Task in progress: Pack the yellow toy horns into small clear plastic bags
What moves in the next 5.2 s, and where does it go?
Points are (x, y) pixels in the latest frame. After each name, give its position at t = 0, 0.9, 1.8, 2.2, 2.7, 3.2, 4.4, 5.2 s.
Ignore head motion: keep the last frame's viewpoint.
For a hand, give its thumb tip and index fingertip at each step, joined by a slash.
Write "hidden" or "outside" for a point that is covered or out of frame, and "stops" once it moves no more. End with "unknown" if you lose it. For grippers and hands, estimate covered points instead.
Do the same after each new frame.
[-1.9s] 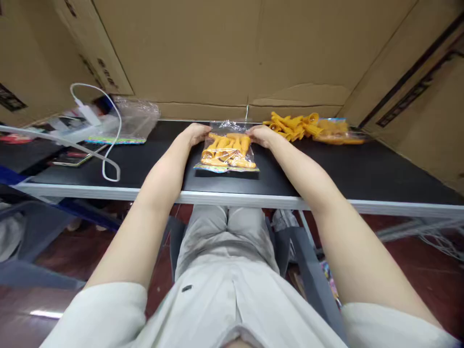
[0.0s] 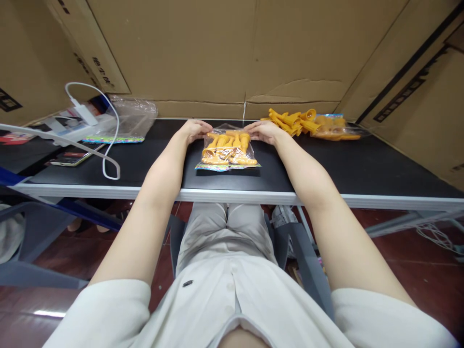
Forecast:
clear plastic bag of yellow horns: (228, 149) (224, 146) (347, 98) (341, 108) (335, 119) stops
clear plastic bag with colorful header: (127, 121) (127, 121) (127, 121) (127, 121) (127, 121) (127, 121) (162, 91) (228, 128)
left hand: (211, 134)/(211, 128) (216, 123)/(214, 124) (212, 122)/(213, 114) (207, 123)/(212, 114) (207, 124)/(212, 113) (178, 129)/(160, 121) (186, 107)/(181, 100) (206, 134)/(207, 128)
right hand: (247, 135)/(245, 129) (235, 129)/(238, 130) (348, 108)/(353, 108) unknown

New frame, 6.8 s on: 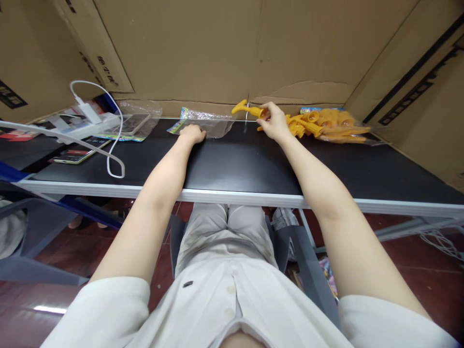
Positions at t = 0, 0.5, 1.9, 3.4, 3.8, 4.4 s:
clear plastic bag with colorful header: (204, 124) (204, 124) (195, 125) (207, 129) (213, 130) (220, 131)
yellow toy horn: (249, 109) (239, 132) (240, 133) (239, 133) (236, 132) (231, 135)
left hand: (205, 132)/(200, 132) (205, 132)/(199, 130) (224, 137)/(218, 134) (197, 115)/(196, 116) (195, 116)/(198, 116) (197, 112)/(197, 111)
right hand: (257, 120)/(256, 106) (254, 140)/(246, 131) (254, 140)/(247, 131) (245, 139)/(247, 134) (241, 136)/(245, 131) (240, 144)/(243, 139)

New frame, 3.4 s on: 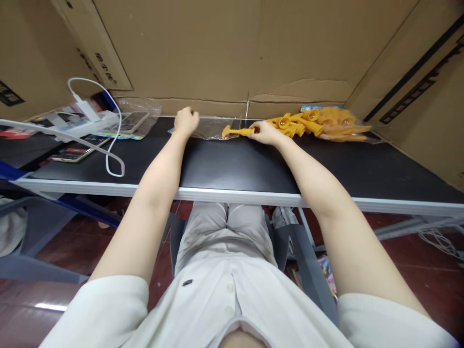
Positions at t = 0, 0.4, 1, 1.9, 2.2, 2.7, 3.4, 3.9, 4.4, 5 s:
clear plastic bag with colorful header: (207, 128) (213, 128) (219, 130) (225, 125) (224, 124) (225, 125) stops
yellow toy horn: (239, 131) (235, 130) (231, 134) (223, 125) (213, 128) (209, 130) (215, 131) (215, 132) (212, 132) (210, 132)
left hand: (196, 113)/(196, 115) (195, 114)/(197, 115) (196, 110)/(197, 110) (198, 106)/(202, 119) (197, 104)/(202, 117) (203, 106)/(208, 118) (205, 123)/(206, 127) (206, 125)/(207, 130) (203, 127)/(203, 131) (201, 128)/(202, 129)
right hand: (244, 138)/(247, 133) (241, 135)/(245, 129) (240, 143)/(242, 138) (232, 132)/(235, 125) (222, 135)/(224, 129) (220, 137)/(223, 131) (232, 143)/(231, 135) (226, 139)/(222, 132) (248, 122)/(247, 122) (260, 122)/(275, 117)

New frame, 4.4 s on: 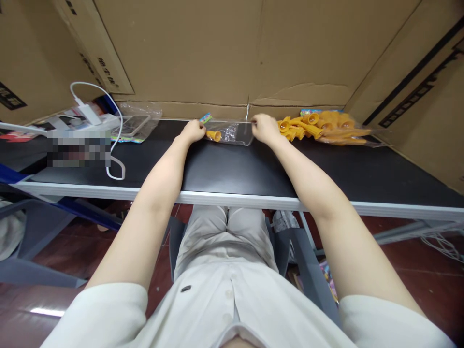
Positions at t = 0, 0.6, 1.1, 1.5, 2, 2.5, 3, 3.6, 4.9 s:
yellow toy horn: (212, 135) (211, 135) (208, 134) (209, 137) (220, 139) (222, 140) (222, 139) (214, 138) (208, 137)
yellow toy horn: hidden hidden (257, 116) (235, 131) (227, 131) (227, 129) (228, 128) (218, 127) (211, 127)
yellow toy horn: hidden hidden hidden hidden hidden hidden hidden (268, 128) (237, 135)
left hand: (203, 130)/(204, 134) (202, 131)/(203, 132) (199, 133)/(199, 131) (202, 130)/(200, 130) (215, 129)/(214, 133) (217, 128)/(215, 136) (214, 128)/(214, 128) (204, 128)/(201, 129) (198, 128)/(193, 127)
right hand: (248, 125)/(247, 125) (260, 125)/(275, 121) (259, 116)/(261, 113) (240, 138)/(240, 126) (236, 139)/(237, 136) (231, 133)/(238, 134) (234, 138)/(234, 129) (275, 131)/(274, 126) (252, 139)/(249, 133)

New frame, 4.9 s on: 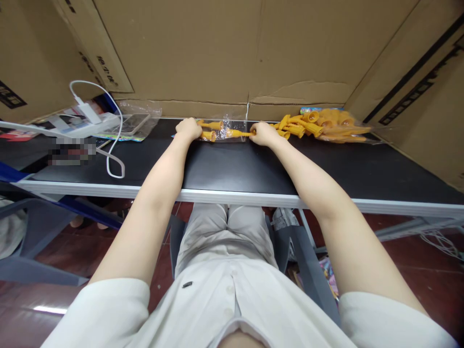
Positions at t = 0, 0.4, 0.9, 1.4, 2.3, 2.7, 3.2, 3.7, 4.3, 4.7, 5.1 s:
clear plastic bag with colorful header: (220, 130) (221, 131) (225, 133) (225, 135) (223, 134) (230, 132) (222, 127) (222, 127) (229, 131) stops
yellow toy horn: (211, 126) (213, 127) (220, 130) (221, 131) (218, 128) (220, 128) hidden hidden hidden hidden hidden
yellow toy horn: hidden hidden hidden hidden hidden (268, 128) (260, 134) (258, 115) (245, 129) (236, 134) (232, 136)
left hand: (198, 127)/(192, 126) (203, 124)/(205, 122) (213, 127)/(215, 129) (214, 126)/(216, 132) (207, 114)/(208, 119) (214, 120)/(214, 127) (208, 128)/(211, 125) (209, 132)/(213, 124) (215, 127)/(219, 119) unknown
right hand: (251, 137)/(249, 132) (250, 138)/(250, 138) (253, 132)/(251, 128) (251, 133)/(250, 129) (241, 134)/(237, 131) (265, 126)/(275, 121) (264, 138)/(254, 133) (263, 123)/(259, 118) (248, 135)/(248, 132) (240, 133)/(238, 127) (248, 134)/(241, 131)

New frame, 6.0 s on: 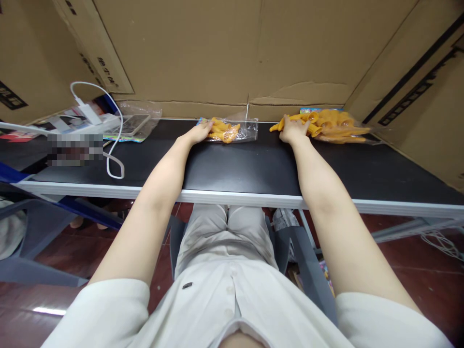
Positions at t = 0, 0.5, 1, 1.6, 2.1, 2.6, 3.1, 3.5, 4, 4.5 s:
clear plastic bag with colorful header: (230, 130) (230, 130) (230, 130) (230, 131) (228, 130) (227, 131) (226, 130) (229, 130) (228, 137) (233, 144)
yellow toy horn: (284, 122) (295, 99) (251, 132) (243, 130) (237, 131) (232, 131) hidden hidden hidden hidden
left hand: (213, 122)/(215, 122) (213, 122)/(215, 122) (212, 122)/(213, 123) (216, 121)/(218, 125) (220, 114)/(224, 121) (215, 113)/(221, 114) (216, 117)/(220, 116) (217, 119)/(218, 120) unknown
right hand: (281, 133)/(284, 119) (261, 117)/(261, 111) (261, 135)/(259, 128) (251, 135)/(251, 131) (245, 135)/(246, 135) (239, 140)/(241, 131) (235, 138)/(239, 131) (238, 128)/(239, 130) (252, 123)/(255, 121) (251, 128)/(252, 124)

